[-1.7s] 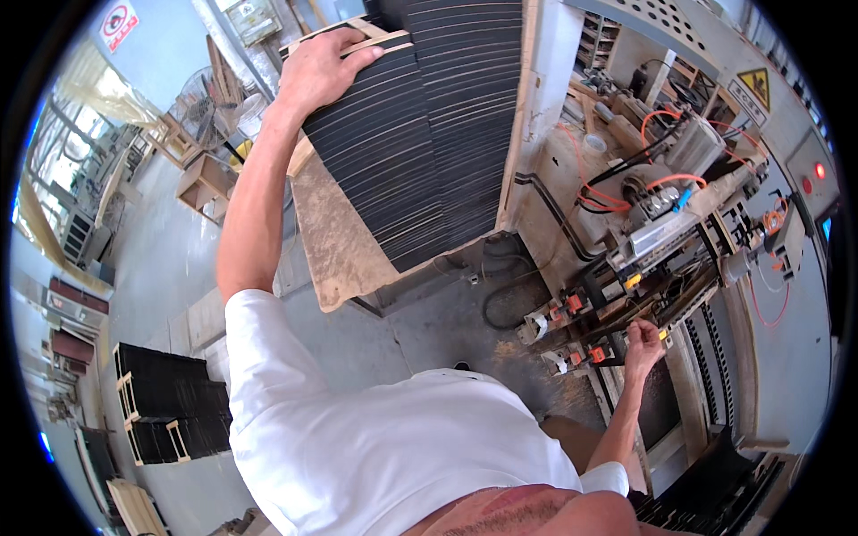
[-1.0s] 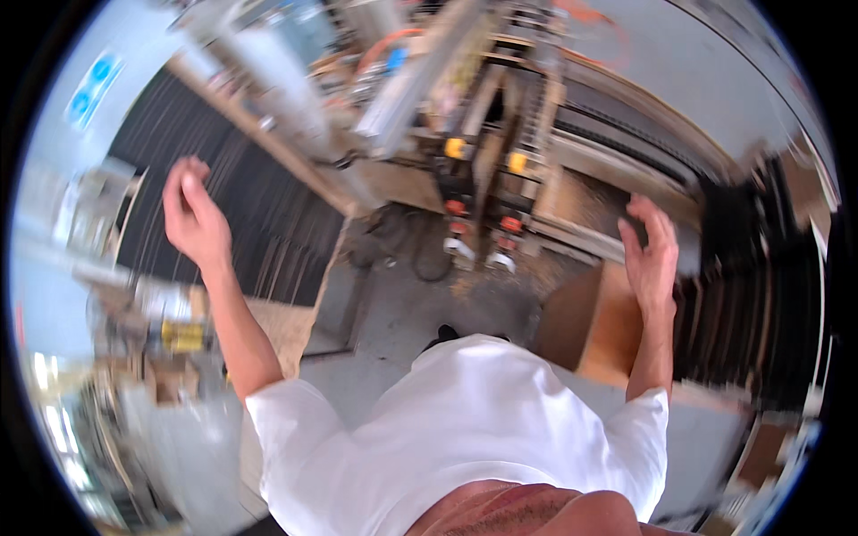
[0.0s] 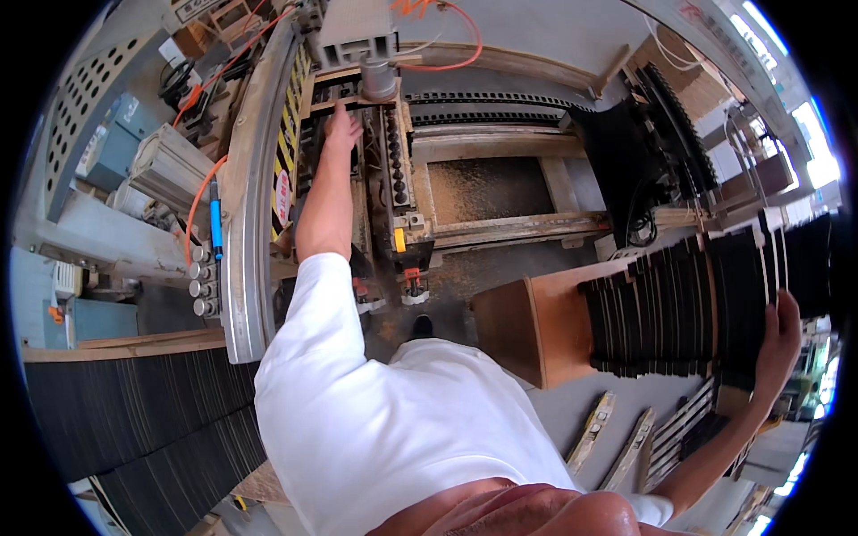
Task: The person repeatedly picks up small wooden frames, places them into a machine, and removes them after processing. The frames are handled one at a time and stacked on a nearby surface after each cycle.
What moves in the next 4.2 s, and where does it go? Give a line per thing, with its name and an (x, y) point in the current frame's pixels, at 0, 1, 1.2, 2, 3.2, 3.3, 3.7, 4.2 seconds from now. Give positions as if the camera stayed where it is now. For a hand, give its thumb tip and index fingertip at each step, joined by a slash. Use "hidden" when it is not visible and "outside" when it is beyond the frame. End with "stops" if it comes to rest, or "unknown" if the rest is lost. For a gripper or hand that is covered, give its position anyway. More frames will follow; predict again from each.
small wooden frame: (343, 88) (354, 158) (359, 163) (367, 298) (371, 321) (362, 322) (334, 381) outside
small wooden frame: (778, 261) (361, 147) (363, 148) (344, 104) (317, 95) (331, 81) (339, 78) (331, 79)
left hand: (340, 100)/(350, 112) (363, 193)/(365, 180) (356, 192)/(359, 185) (365, 338)/(364, 326) (367, 341)/(368, 333) (364, 344)/(364, 338) (345, 388)/(339, 386) outside
right hand: (774, 306)/(781, 291) (380, 183)/(376, 172) (379, 179)/(375, 169) (352, 123)/(341, 117) (333, 105)/(330, 102) (331, 106)/(328, 103) (339, 100)/(331, 97) (319, 99)/(316, 90)

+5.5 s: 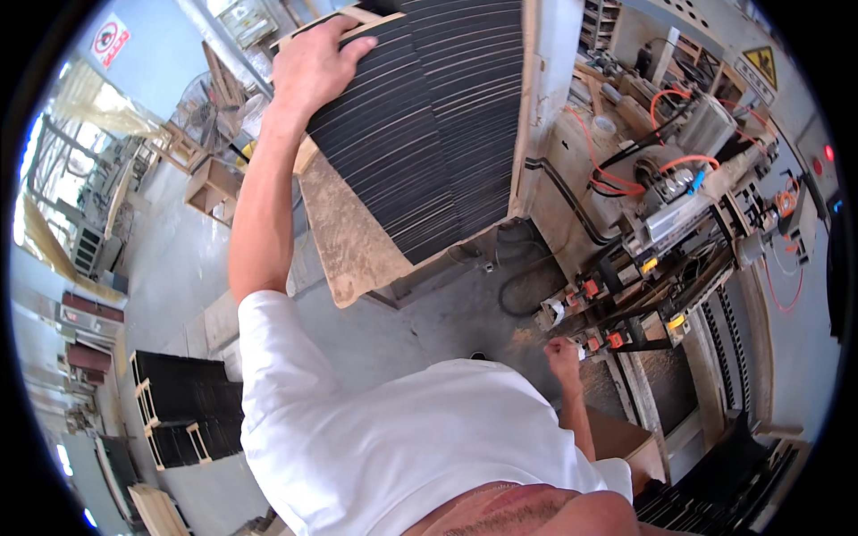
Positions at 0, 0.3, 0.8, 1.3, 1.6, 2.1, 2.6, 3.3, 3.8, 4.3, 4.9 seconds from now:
small wooden frame: (343, 27) (360, 15) hidden hidden hidden hidden hidden hidden hidden hidden hidden
small wooden frame: (735, 217) (735, 217) (735, 217) (735, 217) (729, 221) (718, 251) (712, 256) (656, 306) (598, 295) (605, 302) (603, 301)
small wooden frame: hidden hidden hidden hidden hidden (746, 320) (711, 258) (719, 238) (732, 221) (726, 214) (718, 207)
left hand: (373, 39)/(356, 20) (372, 26)/(342, 5) (670, 302)/(671, 298) (711, 242)/(705, 247) (716, 214)/(708, 225) (698, 256)/(694, 255) (683, 269)/(686, 267) (604, 316)/(608, 310) (553, 307)/(555, 302) (565, 310)/(565, 308) (567, 312)/(566, 309)
right hand: (547, 349)/(552, 345) (574, 379)/(579, 375) outside unknown

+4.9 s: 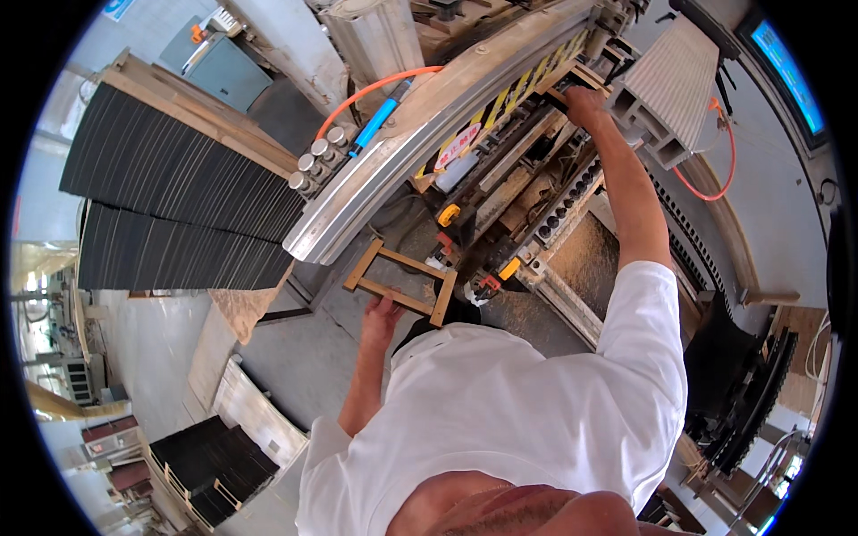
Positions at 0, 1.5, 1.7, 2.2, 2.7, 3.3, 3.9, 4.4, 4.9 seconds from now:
small wooden frame: (399, 281) (92, 204) (94, 201) hidden hidden hidden hidden hidden hidden
small wooden frame: (576, 87) (575, 106) (575, 106) (575, 106) (575, 106) (575, 106) (570, 98) (530, 163) (517, 189)
small wooden frame: hidden hidden hidden hidden outside outside (689, 460) (583, 203) (551, 165)
left hand: (387, 296)/(392, 290) (74, 233)/(83, 230) (72, 244)/(81, 236) (194, 319)/(208, 308) (432, 294)/(446, 298) (532, 152)/(536, 159) (560, 104)/(557, 111) (519, 195)/(525, 190) (501, 203)/(507, 195)
right hand: (576, 102)/(573, 98) (457, 248)/(460, 242) (452, 273)/(456, 266) (543, 381)/(555, 374) outside outside (626, 515)/(642, 510) (569, 241)/(572, 233) (541, 195)/(547, 182)

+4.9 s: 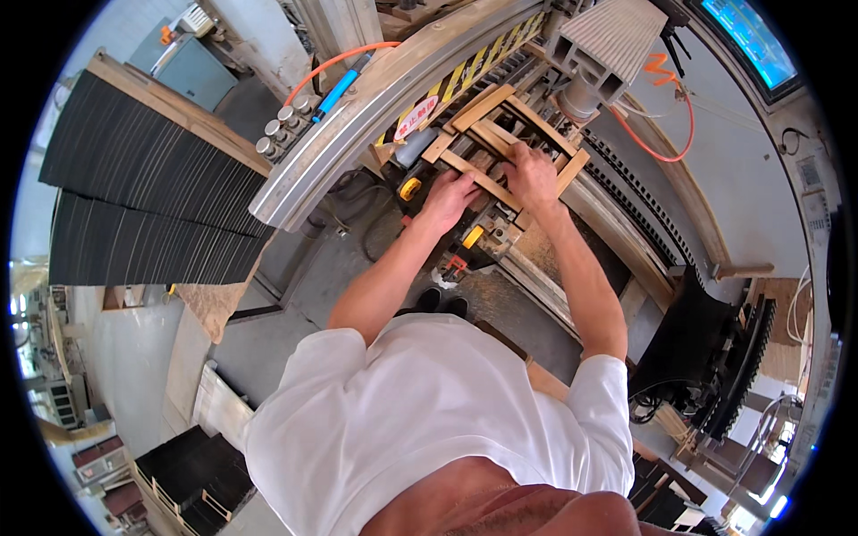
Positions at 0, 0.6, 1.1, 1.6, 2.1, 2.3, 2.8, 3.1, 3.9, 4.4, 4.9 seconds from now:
small wooden frame: (485, 158) (388, 260) (339, 271) (364, 266) (384, 265) (378, 269) (286, 265) (151, 288) (74, 163) (58, 189) (69, 176)
small wooden frame: (520, 137) (531, 100) (550, 73) (546, 69) (551, 66) (536, 65) (549, 70) (547, 69) (530, 82) stops
left hand: (470, 174)/(476, 167) (363, 277)/(371, 264) (321, 281)/(327, 273) (346, 276)/(351, 270) (367, 272)/(372, 267) (362, 278)/(366, 271) (262, 293)/(259, 278) (125, 336)/(126, 316) (47, 210)/(58, 207) (30, 261)/(38, 225) unknown
right hand: (510, 166)/(516, 154) (518, 121)/(518, 112) (537, 98)/(535, 91) (540, 87)/(539, 85) (547, 87)/(546, 85) (531, 85)/(533, 84) (535, 86)/(536, 79) (535, 87)/(538, 75) (396, 212)/(398, 204) (371, 245)/(374, 236) (373, 260)/(378, 252)

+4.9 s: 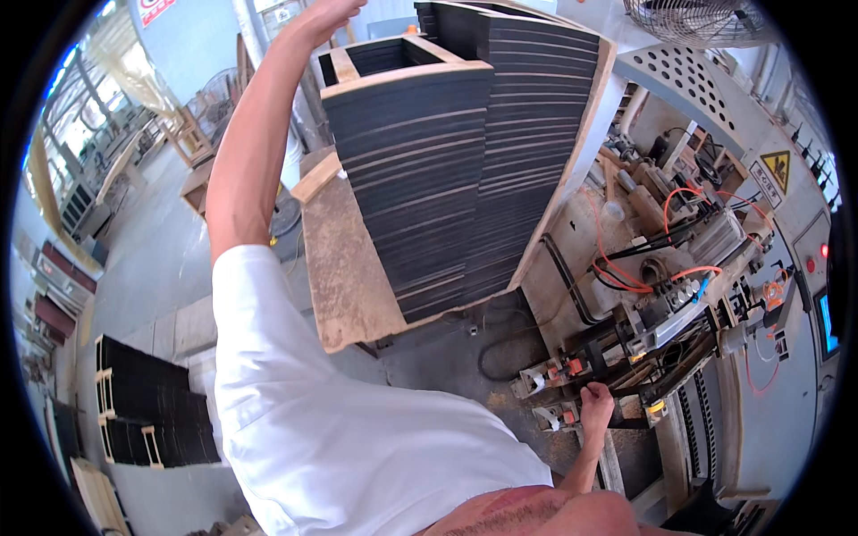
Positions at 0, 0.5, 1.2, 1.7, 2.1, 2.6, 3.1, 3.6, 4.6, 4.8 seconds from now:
small wooden frame: (731, 308) (731, 308) (731, 308) (731, 308) (731, 308) (715, 311) (706, 335) (698, 350) (592, 386) (572, 384)
small wooden frame: hidden hidden hidden hidden hidden (728, 513) (729, 402) (702, 353) (715, 314) (721, 307)
left hand: outside outside/(443, 17) outside (713, 367)/(750, 358) (657, 404)/(659, 399) (707, 315)/(696, 320) (686, 339)/(685, 340) (670, 358)/(673, 356) (542, 384)/(542, 379) (529, 387)/(527, 382)
right hand: (585, 391)/(589, 387) (541, 407)/(544, 405) (538, 441)/(540, 443) outside unknown

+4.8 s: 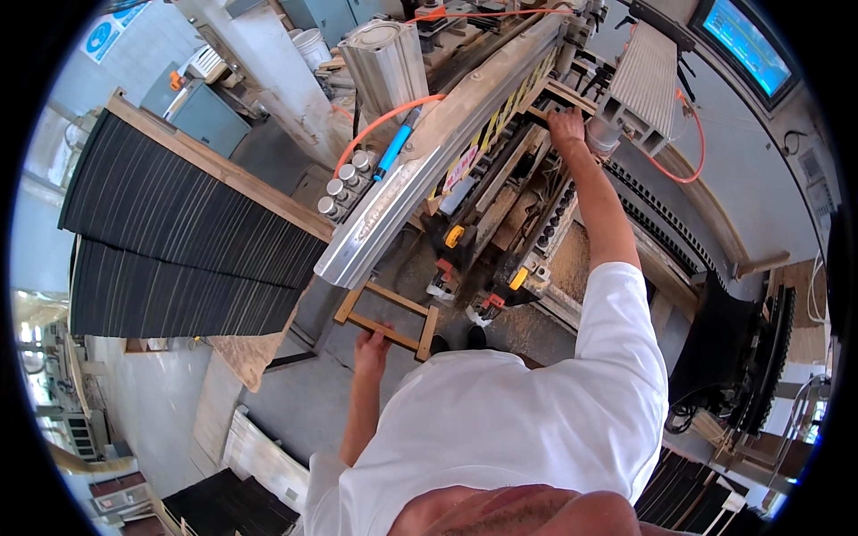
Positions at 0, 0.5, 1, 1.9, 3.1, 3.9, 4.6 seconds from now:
small wooden frame: (387, 318) (420, 307) (388, 314) (64, 277) hidden hidden hidden
small wooden frame: (566, 107) (557, 103) (550, 105) (559, 111) (559, 111) (559, 111) (560, 125)
small wooden frame: hidden hidden hidden hidden (722, 527) (719, 498) (665, 312)
left hand: (380, 329)/(382, 322) (411, 321)/(411, 317) (392, 319)/(391, 311) (51, 323)/(57, 314) (439, 340)/(444, 332) (532, 163)/(536, 169) (543, 123)/(544, 132)
right hand: (556, 128)/(554, 122) (556, 117)/(554, 116) (561, 123)/(558, 114) (504, 149)/(505, 143) (722, 510)/(738, 508) outside/(689, 531) (643, 364)/(654, 344)

